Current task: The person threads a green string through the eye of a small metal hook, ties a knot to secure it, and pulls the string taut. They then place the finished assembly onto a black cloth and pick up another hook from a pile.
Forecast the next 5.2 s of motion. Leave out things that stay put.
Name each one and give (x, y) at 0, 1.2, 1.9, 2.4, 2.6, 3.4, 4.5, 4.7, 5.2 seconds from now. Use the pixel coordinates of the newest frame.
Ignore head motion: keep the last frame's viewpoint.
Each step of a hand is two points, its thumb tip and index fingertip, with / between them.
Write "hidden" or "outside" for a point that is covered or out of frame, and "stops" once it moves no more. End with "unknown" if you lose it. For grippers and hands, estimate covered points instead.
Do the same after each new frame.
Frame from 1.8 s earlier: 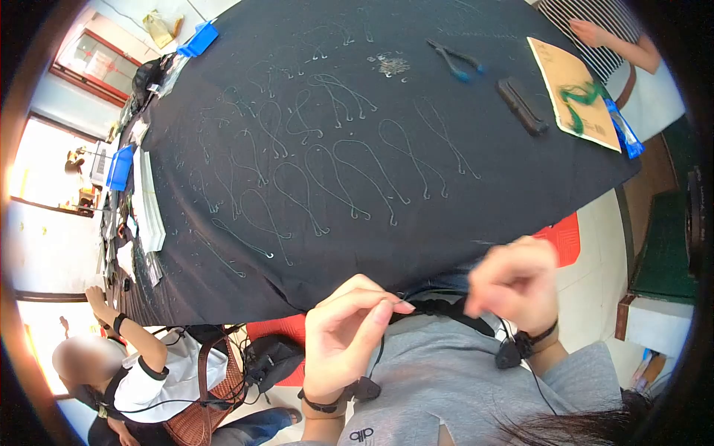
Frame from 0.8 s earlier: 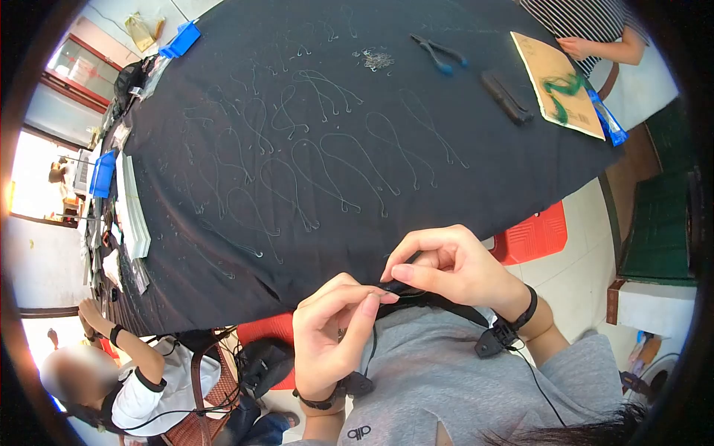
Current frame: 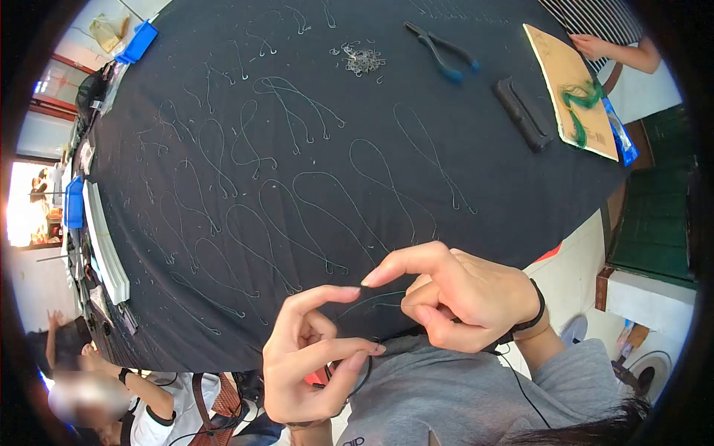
green string: (379, 295) (393, 298) (390, 300) (390, 300) (390, 300) (386, 304) (383, 298) stops
small metal hook: (377, 342) (383, 323) (390, 325) (391, 331) (392, 332) (387, 335) (380, 337) stops
left hand: (364, 353)/(376, 339) (368, 331)/(380, 324) (377, 342)/(383, 327) (379, 345)/(387, 333) (379, 343)/(387, 332) (375, 339)/(384, 334) (372, 341)/(381, 337) stops
right hand: (422, 313)/(372, 264) (423, 311)/(420, 301) (413, 321)/(406, 310) (410, 325)/(404, 318) (411, 324)/(403, 317) (410, 321)/(398, 314) (404, 337)/(400, 330) stops

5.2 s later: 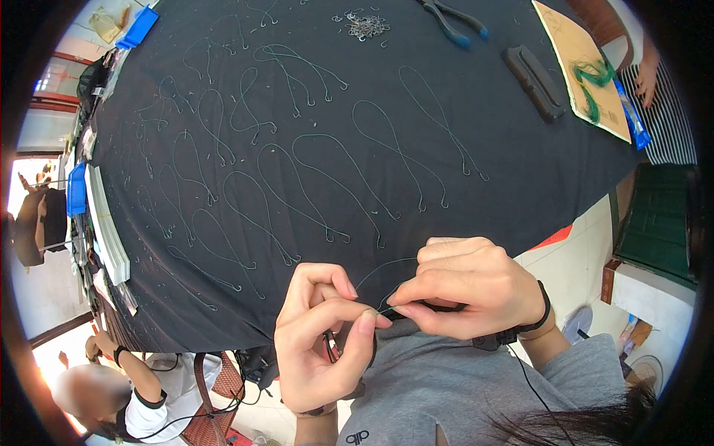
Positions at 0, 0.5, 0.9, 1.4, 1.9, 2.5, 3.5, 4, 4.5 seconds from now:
green string: (386, 264) (386, 264) (376, 270) (376, 275) (383, 268) (383, 264) (376, 271) stops
right hand: (411, 309)/(410, 303) (411, 308)/(411, 304) (409, 309)/(394, 279) (411, 301)/(405, 289) (405, 309)/(389, 295) (405, 310)/(401, 303) (403, 298)/(395, 276) (400, 317)/(385, 304) (405, 320)/(405, 312)

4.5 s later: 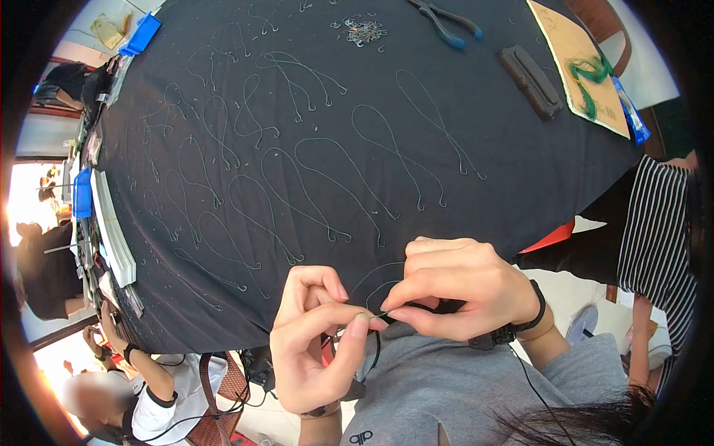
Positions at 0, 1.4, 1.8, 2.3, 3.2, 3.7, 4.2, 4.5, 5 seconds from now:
green string: (378, 268) (376, 271) (382, 276) (388, 313) (359, 353) (360, 337) (373, 321) (380, 317) (381, 299)
small metal hook: (374, 317) (376, 319) (379, 325) (388, 355) (373, 390) (353, 375) (353, 357) (354, 354) (360, 345)
left hand: (365, 322)/(377, 317) (366, 325)/(379, 320) (369, 331)/(381, 325) (378, 360)/(391, 355) (364, 400)/(379, 389) (343, 390)/(358, 377) (340, 367)/(352, 360) (346, 361)/(354, 356) (349, 353)/(359, 347)
right hand: (403, 314)/(403, 305) (397, 316)/(393, 305) (407, 324)/(407, 315) (415, 352)/(409, 337) (379, 365)/(371, 356) (374, 373)/(369, 371) (395, 376)/(384, 380) (402, 368)/(393, 368) (399, 343)/(393, 343)

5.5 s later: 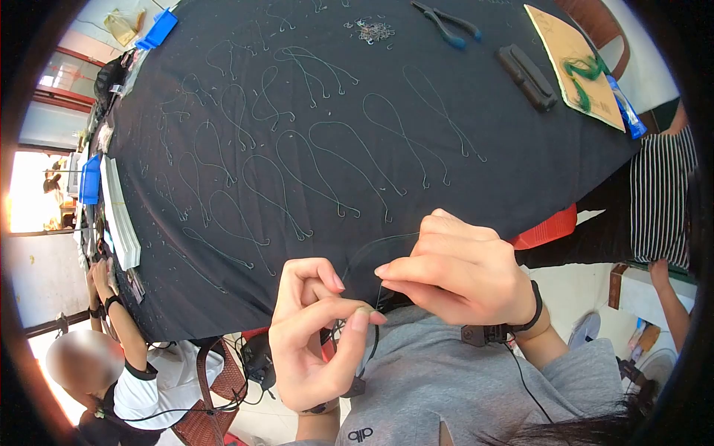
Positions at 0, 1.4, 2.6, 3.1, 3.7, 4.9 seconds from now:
green string: (382, 240) (383, 264) (389, 277) (392, 278) (392, 274) (349, 264)
small metal hook: (374, 310) (359, 300) (352, 289) (353, 290) (361, 295) (376, 315)
left hand: (364, 318)/(374, 312) (350, 309)/(360, 302) (339, 300)/(344, 294) (342, 300)/(344, 294) (348, 306)/(354, 296) (364, 328)/(372, 318)
right hand: (398, 285)/(387, 269) (406, 332)/(393, 310) (403, 322)/(394, 296) (414, 333)/(406, 303) (401, 337)/(387, 327) (367, 295)/(366, 288)

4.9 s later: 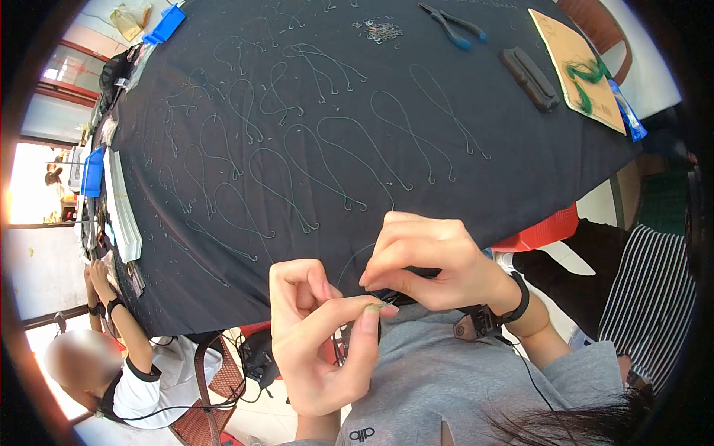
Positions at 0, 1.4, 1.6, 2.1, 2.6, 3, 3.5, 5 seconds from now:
green string: (357, 253) (386, 258) (374, 251) (360, 255) (356, 258) (384, 260) (405, 280) (381, 258)
small metal hook: (384, 304) (371, 289) (373, 293) (379, 301) (371, 303) (362, 293) stops
left hand: (371, 317)/(380, 307) (357, 303)/(363, 291) (359, 309)/(368, 297) (365, 310)/(375, 300) (358, 312)/(369, 303) (347, 304)/(354, 295) stops
right hand: (374, 284)/(374, 277) (394, 326)/(377, 318) (388, 313)/(371, 301) (388, 275)/(374, 266) (377, 278)/(368, 272) (401, 315)/(389, 298) (400, 328)/(390, 323) (398, 306)/(387, 292)

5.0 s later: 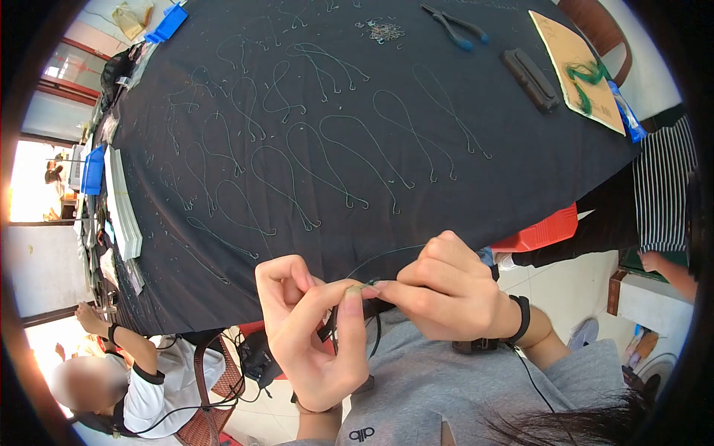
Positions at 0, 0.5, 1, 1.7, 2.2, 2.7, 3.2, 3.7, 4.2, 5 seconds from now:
green string: (385, 253) (405, 268) (415, 272) (360, 236) (375, 248) (404, 266) (390, 259) (413, 277) (362, 246) (382, 256)
small metal hook: (367, 285) (367, 279) (377, 280) (388, 296) (366, 286) (368, 278) (370, 279) (377, 283) (382, 293) (354, 285)
left hand: (351, 296)/(360, 287) (353, 292)/(359, 282) (360, 296)/(369, 282) (369, 305)/(384, 298) (351, 297)/(361, 288) (353, 294)/(363, 281) (353, 294)/(363, 280) (359, 298)/(369, 286) (368, 303)/(368, 297) (341, 295)/(350, 287)
right hand: (401, 302)/(391, 287) (402, 328)/(396, 309) (399, 329)/(394, 310) (393, 279)/(386, 265) (389, 298)/(381, 285) (397, 328)/(387, 306) (387, 327)/(383, 306) (403, 327)/(391, 308) (385, 280)/(380, 264) (392, 300)/(378, 286)

